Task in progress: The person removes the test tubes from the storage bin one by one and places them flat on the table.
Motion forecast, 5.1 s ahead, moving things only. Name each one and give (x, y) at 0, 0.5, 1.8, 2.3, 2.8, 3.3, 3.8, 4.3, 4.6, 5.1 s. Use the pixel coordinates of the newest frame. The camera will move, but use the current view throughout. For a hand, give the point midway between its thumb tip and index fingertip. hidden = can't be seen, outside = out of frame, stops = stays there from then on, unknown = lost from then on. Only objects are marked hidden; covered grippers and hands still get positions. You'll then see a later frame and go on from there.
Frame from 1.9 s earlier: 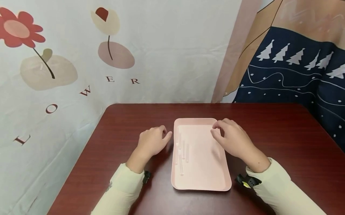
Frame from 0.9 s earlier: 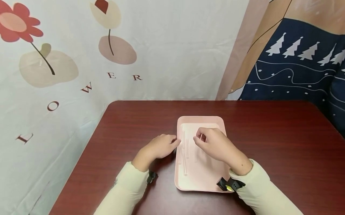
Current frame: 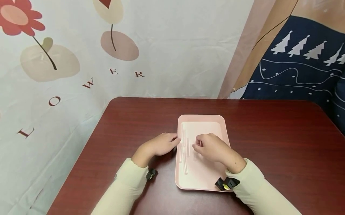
clear test tube: (195, 152) (194, 151) (195, 150) (194, 150) (194, 150) (195, 150) (195, 149) (195, 145) (196, 142) (200, 134)
right hand: (193, 148) (192, 152) (194, 156) (194, 156) (194, 156) (195, 155) (196, 156) (197, 154) (198, 150) (202, 143)

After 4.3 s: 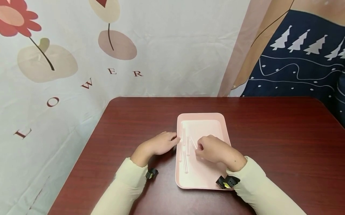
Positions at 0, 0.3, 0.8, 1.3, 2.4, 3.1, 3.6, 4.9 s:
clear test tube: (194, 144) (195, 141) (199, 133) (204, 129) (230, 124) (232, 126) (233, 127) (233, 130)
right hand: (197, 153) (198, 149) (201, 142) (206, 138) (229, 133) (230, 134) (231, 135) (231, 137)

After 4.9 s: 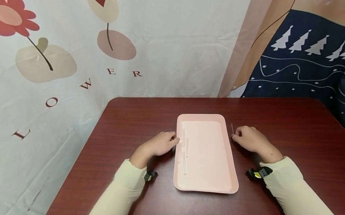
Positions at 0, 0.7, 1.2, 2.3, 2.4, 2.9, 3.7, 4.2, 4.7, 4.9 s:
right hand: (231, 138) (231, 138) (231, 137) (230, 135) (229, 135) (225, 135) (204, 139) (191, 141) (183, 143) (183, 143)

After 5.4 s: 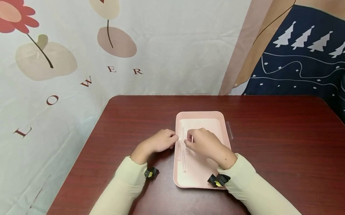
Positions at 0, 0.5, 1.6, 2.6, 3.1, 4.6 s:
clear test tube: (187, 146) (187, 146) (186, 145) (187, 144) (189, 143) (193, 130)
right hand: (184, 143) (183, 146) (184, 149) (186, 149) (188, 149) (193, 139)

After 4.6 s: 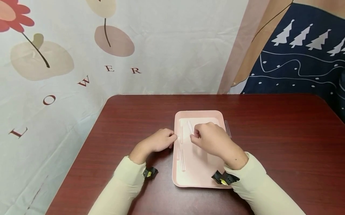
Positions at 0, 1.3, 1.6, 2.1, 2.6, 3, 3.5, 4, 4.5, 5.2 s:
clear test tube: (191, 130) (213, 121) (225, 121) (233, 120) (233, 122) (233, 125) (232, 128) stops
right hand: (192, 138) (213, 130) (224, 129) (231, 128) stops

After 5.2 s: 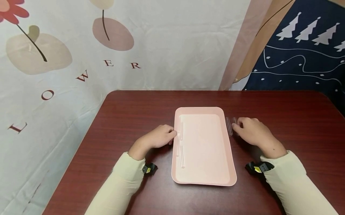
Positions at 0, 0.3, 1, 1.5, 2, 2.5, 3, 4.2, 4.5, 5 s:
right hand: (232, 128) (231, 128) (226, 128) (216, 129) (199, 132) (184, 139) (181, 141) (179, 153) stops

